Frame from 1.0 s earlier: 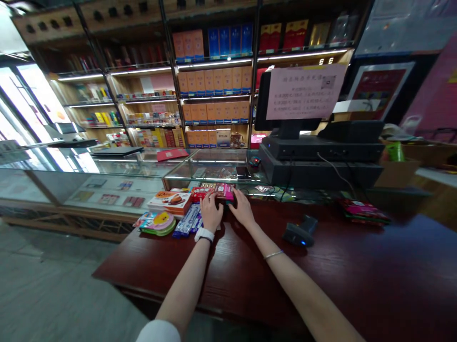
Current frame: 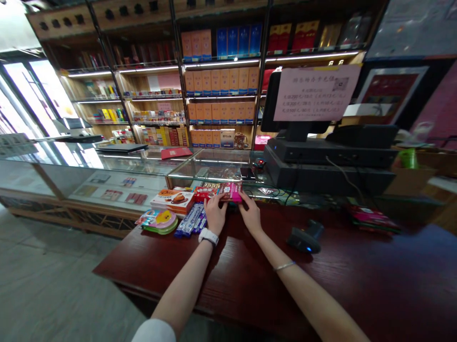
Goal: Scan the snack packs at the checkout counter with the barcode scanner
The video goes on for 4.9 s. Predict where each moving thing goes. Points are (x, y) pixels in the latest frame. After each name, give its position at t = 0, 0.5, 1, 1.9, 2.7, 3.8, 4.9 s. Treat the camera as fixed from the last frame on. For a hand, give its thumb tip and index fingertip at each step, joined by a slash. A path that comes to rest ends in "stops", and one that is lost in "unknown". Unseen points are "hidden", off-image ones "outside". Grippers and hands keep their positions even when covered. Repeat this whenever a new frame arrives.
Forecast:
pink and brown snack pack: (231, 193) (255, 207) (269, 215) (267, 216) (260, 217) (267, 208) (272, 214)
left hand: (225, 202)/(226, 195) (245, 212)/(248, 207) (262, 228)/(265, 216) (251, 222)/(260, 221) (254, 228)/(255, 215) (260, 225)/(256, 210) (262, 222)/(265, 203)
right hand: (241, 204)/(237, 193) (270, 213)/(261, 206) (274, 222)/(266, 217) (268, 230)/(273, 201) (268, 228)/(266, 207) (281, 221)/(271, 213) (281, 214)/(277, 208)

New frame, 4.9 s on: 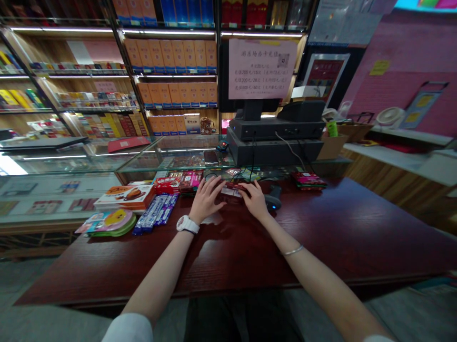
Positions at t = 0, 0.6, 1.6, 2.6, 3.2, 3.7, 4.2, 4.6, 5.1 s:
black handheld barcode scanner: (273, 199) (273, 199) (273, 199) (273, 199) (273, 199) (273, 199) (269, 205) (259, 209) (258, 197)
left hand: (224, 201)/(225, 183) (219, 203)/(227, 184) (221, 203)/(221, 187) (226, 208)/(233, 190) (224, 206)/(229, 188) (223, 205)/(227, 189) (222, 206)/(225, 191) stops
right hand: (240, 190)/(236, 186) (239, 190)/(236, 183) (235, 201)/(234, 183) (247, 182)/(247, 188) (246, 183)/(245, 190) (280, 194)/(267, 182) (278, 206)/(261, 197) (263, 208)/(252, 199) (257, 207)/(255, 197)

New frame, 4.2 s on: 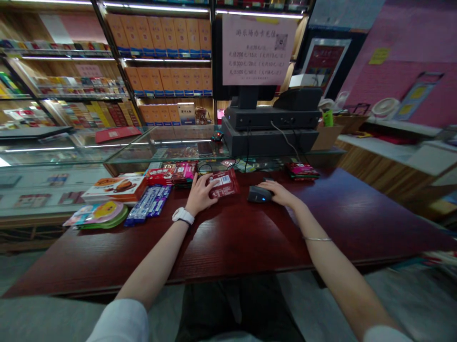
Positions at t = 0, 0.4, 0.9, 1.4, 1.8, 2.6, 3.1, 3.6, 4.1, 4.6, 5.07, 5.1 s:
black handheld barcode scanner: (261, 194) (251, 198) (249, 187) (266, 172) (251, 180) (249, 182) (238, 198) (235, 202) stops
left hand: (216, 196)/(219, 182) (215, 196)/(217, 182) (214, 195)/(216, 181) (214, 194)/(215, 182) (212, 195)/(216, 183) (212, 195)/(215, 183) (212, 194)/(214, 182) (212, 194)/(214, 183) (215, 190)/(215, 179) (218, 191)/(219, 180) (220, 191)/(216, 171) (220, 191)/(214, 169)
right hand: (271, 196)/(255, 187) (257, 198)/(246, 189) (251, 197)/(249, 188) (266, 182)/(265, 180) (255, 189)/(253, 176) (252, 193)/(250, 173) (241, 209)/(235, 189) (239, 213)/(231, 193) (240, 195)/(237, 181) (230, 182)/(232, 173) (235, 181)/(236, 177) (235, 180)/(236, 177)

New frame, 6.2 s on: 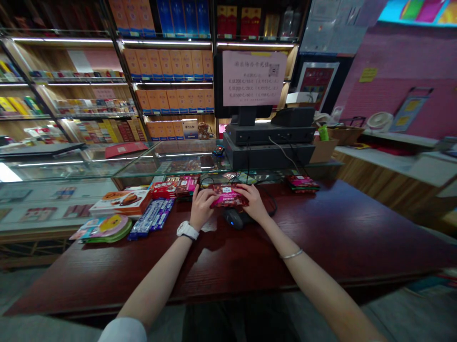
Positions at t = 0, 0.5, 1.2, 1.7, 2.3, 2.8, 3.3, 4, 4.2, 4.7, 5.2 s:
pink and brown snack pack: (227, 196) (226, 192) (300, 187) (310, 183) (306, 178) (303, 179) stops
left hand: (213, 200)/(219, 199) (213, 198)/(219, 197) (289, 200)/(299, 193) (306, 192)/(314, 187) (302, 184)/(307, 180) (297, 189)/(303, 184) (299, 191)/(305, 187) (296, 193)/(300, 182) (295, 194)/(300, 182) (299, 192)/(302, 180) (278, 196)/(282, 185)
right hand: (237, 201)/(233, 191) (238, 202)/(229, 194) (309, 196)/(299, 191) (323, 190)/(317, 183) (317, 183)/(311, 179) (315, 189)/(309, 184) (312, 187)/(308, 187) (310, 191)/(305, 181) (309, 192)/(304, 181) (309, 194)/(306, 179) (291, 191)/(288, 182)

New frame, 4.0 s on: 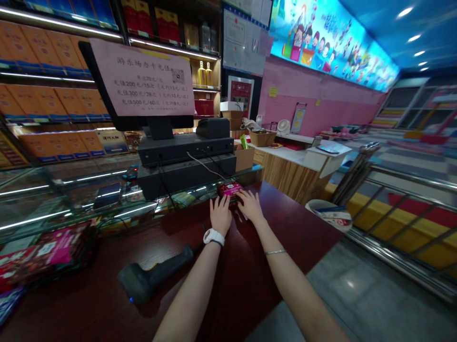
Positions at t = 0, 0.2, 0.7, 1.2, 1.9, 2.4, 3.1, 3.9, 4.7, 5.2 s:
pink and brown snack pack: (56, 246) (56, 246) (56, 246) (56, 246) (56, 246) (56, 246) (61, 247) (44, 252) (117, 235) (114, 244)
left hand: (227, 210)/(230, 196) (227, 210)/(230, 196) (228, 210)/(229, 195) (197, 231)/(202, 215) (50, 314)/(67, 280) (16, 291)/(26, 268) (36, 277)/(41, 260) (21, 289)/(33, 268) (92, 258)/(105, 243) (96, 270)/(113, 257)
right hand: (240, 203)/(236, 193) (240, 204)/(235, 193) (239, 207)/(235, 192) (215, 217)/(212, 205) (89, 301)/(78, 276) (64, 280)/(62, 255) (79, 270)/(77, 245) (73, 271)/(54, 251) (130, 245)/(121, 242) (127, 256)/(114, 251)

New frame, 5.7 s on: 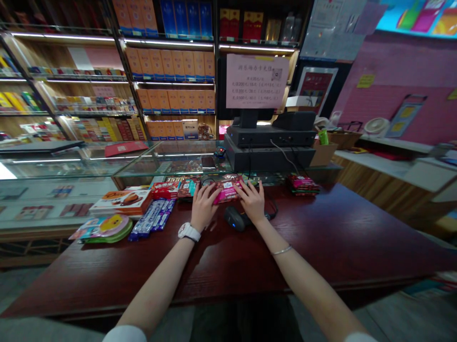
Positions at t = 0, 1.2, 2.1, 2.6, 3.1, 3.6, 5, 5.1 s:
right hand: (241, 195)/(233, 186) (232, 198)/(229, 188) (234, 197)/(229, 188) (232, 197)/(229, 193) (236, 189)/(233, 188) (234, 191)/(232, 182) (231, 201)/(230, 185) (231, 202)/(229, 187)

